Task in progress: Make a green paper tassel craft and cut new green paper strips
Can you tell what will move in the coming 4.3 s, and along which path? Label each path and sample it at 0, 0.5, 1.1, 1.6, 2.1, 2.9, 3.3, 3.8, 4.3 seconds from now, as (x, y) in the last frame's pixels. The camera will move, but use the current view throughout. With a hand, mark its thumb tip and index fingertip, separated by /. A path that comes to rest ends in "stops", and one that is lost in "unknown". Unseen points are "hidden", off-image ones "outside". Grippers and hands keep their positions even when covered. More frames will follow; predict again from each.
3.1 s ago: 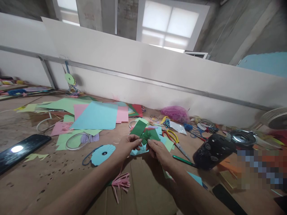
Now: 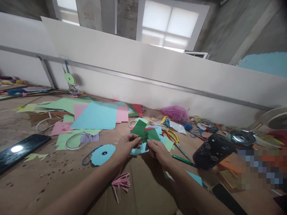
fringed dark green paper strip: (145, 137) (145, 137) (147, 137) (146, 139) (147, 141) (141, 135) (139, 135) (140, 135) (143, 135)
left hand: (144, 138)/(140, 141) (145, 139)/(141, 142) (147, 142)/(143, 144) (132, 129)/(129, 130) (127, 128)/(127, 123) (143, 136)/(142, 135) (142, 134)/(140, 133) (142, 135)/(140, 136) (136, 129)/(136, 130)
right hand: (148, 140)/(147, 150) (147, 139)/(146, 150) (147, 139)/(146, 150) (156, 133)/(155, 140) (155, 142)/(149, 137) (144, 137)/(146, 136) (139, 137)/(143, 139) (141, 134)/(146, 137) (147, 133)/(152, 135)

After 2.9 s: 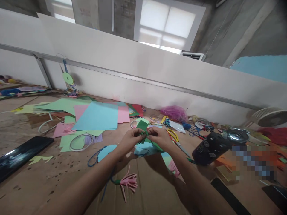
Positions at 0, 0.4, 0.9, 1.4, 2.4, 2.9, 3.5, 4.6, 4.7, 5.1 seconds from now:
fringed dark green paper strip: (145, 135) (143, 135) (145, 135) (147, 135) (148, 137) (148, 142) (146, 136) (143, 137) stops
left hand: (148, 136)/(146, 135) (146, 134)/(144, 134) (147, 135)/(144, 136) (141, 129)/(140, 130) (146, 135)/(144, 136) (149, 135)/(150, 134) (147, 135)/(147, 134) (146, 134)/(144, 135) stops
right hand: (148, 137)/(150, 136) (143, 137)/(147, 139) (146, 134)/(150, 137) (151, 134)/(156, 135) (149, 135)/(155, 136) (148, 138)/(151, 139) (147, 138)/(149, 134) (145, 139)/(144, 134) (145, 139)/(146, 139) (145, 140)/(147, 143)

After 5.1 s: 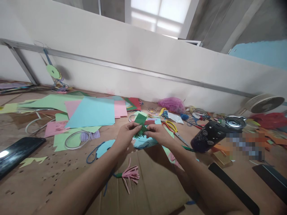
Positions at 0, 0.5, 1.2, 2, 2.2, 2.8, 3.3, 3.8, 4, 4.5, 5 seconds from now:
left hand: (144, 126)/(142, 129) (145, 128)/(143, 129) (142, 123)/(140, 126) (144, 126)/(142, 128) (143, 124)/(141, 127) (145, 127)/(142, 129) (145, 127)/(143, 128) (145, 128)/(144, 129) (145, 127)/(144, 129) (144, 127)/(140, 128) (136, 121)/(134, 124)
right hand: (144, 133)/(146, 136) (142, 134)/(141, 126) (144, 140)/(143, 140) (145, 132)/(146, 136) (146, 133)/(146, 137) (142, 134)/(148, 139) (143, 138)/(139, 127) (143, 135)/(141, 133) (141, 136)/(143, 138) (147, 128)/(146, 122) (151, 123)/(153, 124)

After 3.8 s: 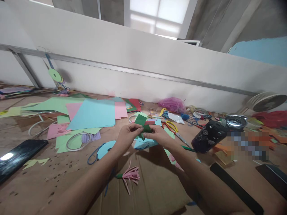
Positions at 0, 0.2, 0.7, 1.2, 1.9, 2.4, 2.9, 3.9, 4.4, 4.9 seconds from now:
left hand: (145, 129)/(144, 130) (145, 128)/(144, 130) (144, 128)/(140, 129) (135, 122)/(134, 125) (143, 127)/(142, 128) (144, 128)/(145, 127) (146, 127)/(148, 126) (146, 126)/(145, 128) (145, 127)/(144, 129) (147, 128)/(145, 130)
right hand: (143, 136)/(141, 134) (141, 137)/(143, 139) (147, 128)/(145, 123) (150, 124)/(153, 125) (149, 125)/(149, 124) (147, 128)/(147, 126) (149, 126)/(148, 124) (147, 127)/(147, 125) (147, 128)/(149, 128) (147, 129)/(149, 129)

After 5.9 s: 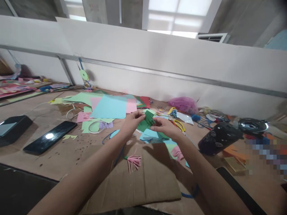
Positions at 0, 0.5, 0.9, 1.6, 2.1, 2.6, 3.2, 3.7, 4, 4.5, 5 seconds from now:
left hand: (147, 116)/(145, 118) (151, 119)/(149, 120) (148, 115)/(145, 117) (152, 117)/(149, 119) (152, 117)/(150, 118) (149, 114)/(146, 116) (149, 115)/(145, 112) (150, 115)/(150, 115) (150, 119)/(149, 120) (152, 121)/(151, 123) (151, 121)/(151, 122)
right hand: (150, 128)/(150, 124) (152, 124)/(153, 125) (154, 125)/(156, 126) (150, 127)/(152, 127) (153, 125)/(153, 121) (154, 124)/(155, 126) (150, 123)/(148, 120) unknown

